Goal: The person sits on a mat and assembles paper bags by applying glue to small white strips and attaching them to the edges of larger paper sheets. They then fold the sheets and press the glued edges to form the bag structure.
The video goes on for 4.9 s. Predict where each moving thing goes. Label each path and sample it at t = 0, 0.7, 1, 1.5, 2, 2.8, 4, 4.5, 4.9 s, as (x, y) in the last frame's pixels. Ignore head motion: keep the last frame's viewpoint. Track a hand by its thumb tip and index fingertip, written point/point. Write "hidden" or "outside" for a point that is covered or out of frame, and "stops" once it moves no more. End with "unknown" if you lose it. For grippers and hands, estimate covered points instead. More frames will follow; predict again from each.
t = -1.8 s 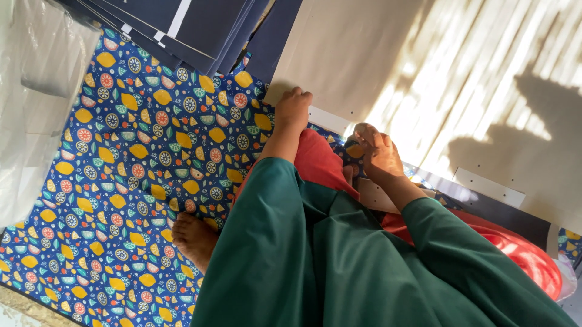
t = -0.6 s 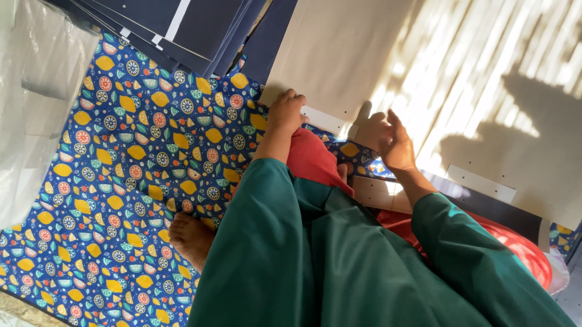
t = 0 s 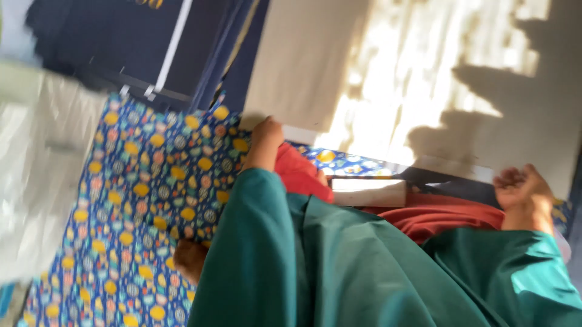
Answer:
navy POLO paper bag sheet: (414, 68) (433, 94) (422, 85) (434, 80) (428, 71) (443, 81) (457, 80) (443, 75) (441, 77)
left hand: (276, 127)/(275, 126) (330, 172)/(333, 158) (325, 169)/(330, 156) (337, 171)/(340, 157) (344, 170)/(344, 155) (345, 167)/(346, 156) (392, 187)/(407, 170) (337, 146)/(335, 148) (329, 137)/(326, 135)
right hand: (525, 166)/(524, 168) (515, 189)/(521, 183) (533, 166)/(520, 176) (535, 199)/(525, 173) (523, 197)/(533, 188) (554, 199)/(533, 204) (421, 188)/(454, 190) (430, 195)/(439, 172) (441, 168)/(445, 137)

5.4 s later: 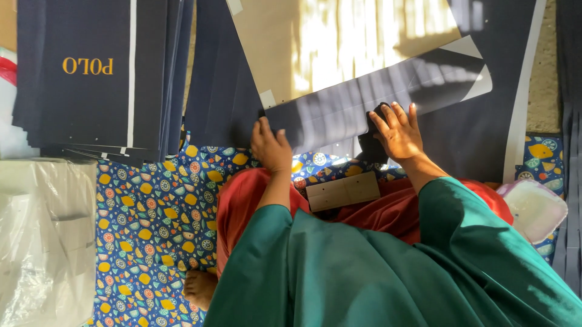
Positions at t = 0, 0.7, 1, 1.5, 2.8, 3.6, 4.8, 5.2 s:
navy POLO paper bag sheet: (355, 59) (355, 67) (355, 67) (359, 73) (357, 62) (358, 12) (363, 95) (328, 74)
left hand: (284, 133)/(267, 120) (354, 154)/(345, 128) (355, 154)/(344, 129) (329, 144)/(312, 128) (339, 152)/(313, 129) (344, 135)/(343, 131) (259, 149)/(253, 140) (338, 161)/(343, 166)
right hand: (375, 138)/(371, 112) (369, 135)/(370, 111) (368, 135)/(370, 110) (367, 130)/(371, 109) (489, 90)/(502, 78) (381, 135)/(383, 135) (546, 94)/(542, 58) (372, 103)/(371, 76)

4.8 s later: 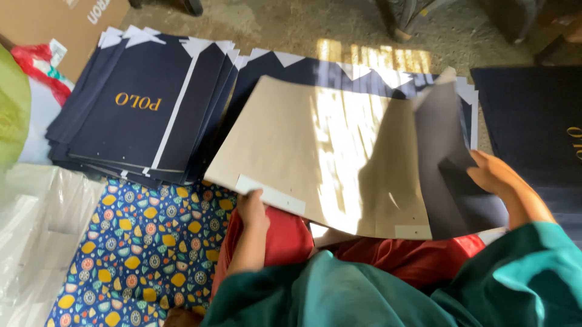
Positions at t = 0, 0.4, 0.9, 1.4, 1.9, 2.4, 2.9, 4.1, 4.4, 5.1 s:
navy POLO paper bag sheet: (350, 159) (326, 139) (336, 141) (368, 145) (383, 141) (375, 148) (377, 146) (378, 147) (375, 145) (374, 142)
left hand: (261, 192)/(256, 186) (327, 211)/(331, 217) (300, 184)/(301, 182) (292, 176)/(269, 165) (299, 164)/(281, 159) (294, 156)/(281, 153) (310, 166)/(297, 149) (354, 205)/(354, 188) (325, 190)/(318, 174) (323, 190)/(309, 171)
right hand: (476, 171)/(470, 149) (358, 161)/(358, 142) (381, 225)/(369, 214) (485, 185)/(484, 185) (387, 205)/(392, 179) (384, 217)/(387, 190) (383, 213)/(388, 186) (379, 209)/(383, 191) (377, 209)/(382, 192) (366, 193)/(380, 176)

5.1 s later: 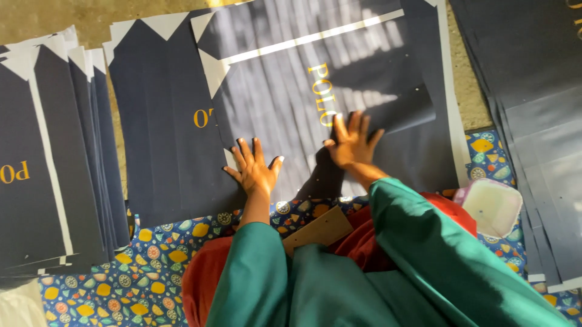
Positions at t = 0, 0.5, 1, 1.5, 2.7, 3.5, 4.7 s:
navy POLO paper bag sheet: (316, 77) (315, 79) (313, 76) (312, 76) (270, 101) (230, 159) (60, 113)
left hand: (277, 158)/(255, 141) (277, 157)/(253, 141) (276, 159)/(252, 140) (276, 158)/(252, 139) (292, 172)/(288, 158) (181, 268)/(160, 233) (157, 184)/(133, 170)
right hand: (327, 142)/(336, 116) (434, 124)/(451, 105) (305, 171)/(312, 143) (380, 133)/(400, 117) (344, 148)/(356, 150) (322, 138)/(320, 133) (272, 148)/(272, 138)

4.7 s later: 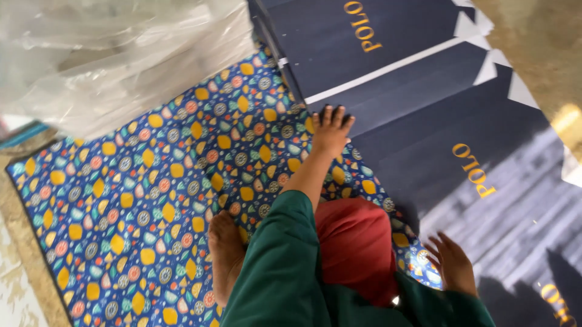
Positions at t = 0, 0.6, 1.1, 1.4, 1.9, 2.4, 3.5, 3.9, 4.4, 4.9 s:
navy POLO paper bag sheet: (382, 45) (370, 50) (345, 27) stops
navy POLO paper bag sheet: (509, 204) (509, 204) (509, 204) (509, 204) (509, 204) (509, 204) (513, 250) (558, 276) (484, 212) (471, 226)
left hand: (348, 141)/(353, 117) (355, 130)/(349, 106) (414, 242)/(436, 228) (392, 251)/(413, 245) (406, 256)/(424, 255) (401, 259)/(417, 258) (477, 305)/(485, 300) (534, 251)/(523, 246) (377, 219)/(375, 214) (385, 215)/(379, 210)
right hand: (438, 241)/(438, 233) outside (434, 320)/(437, 310) (415, 322)/(416, 313) outside outside outside outside/(489, 325) outside/(451, 316) (422, 322)/(447, 313)

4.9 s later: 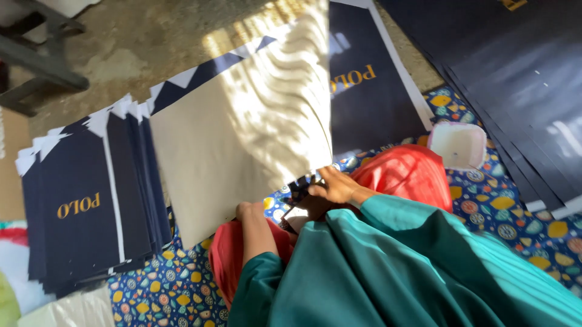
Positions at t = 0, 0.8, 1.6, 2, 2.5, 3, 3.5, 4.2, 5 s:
navy POLO paper bag sheet: (259, 123) (270, 123) (263, 117) (272, 125) (269, 123) (272, 121) (268, 106) (292, 108) (293, 104)
left hand: (243, 189)/(243, 190) (239, 203)/(247, 204) (233, 194)/(236, 198) (236, 207)/(238, 207) (261, 182)/(242, 177) (295, 155)/(292, 149) (267, 149)/(270, 150) (294, 144)/(297, 137) (305, 145)/(305, 142)
right hand: (313, 189)/(315, 163) (334, 140)/(356, 117) (324, 144)/(327, 136) (330, 149)/(336, 153) (323, 150)/(322, 151) (302, 147)/(301, 151) (272, 151)/(271, 143) (295, 140)/(303, 139) (306, 146)/(308, 144)

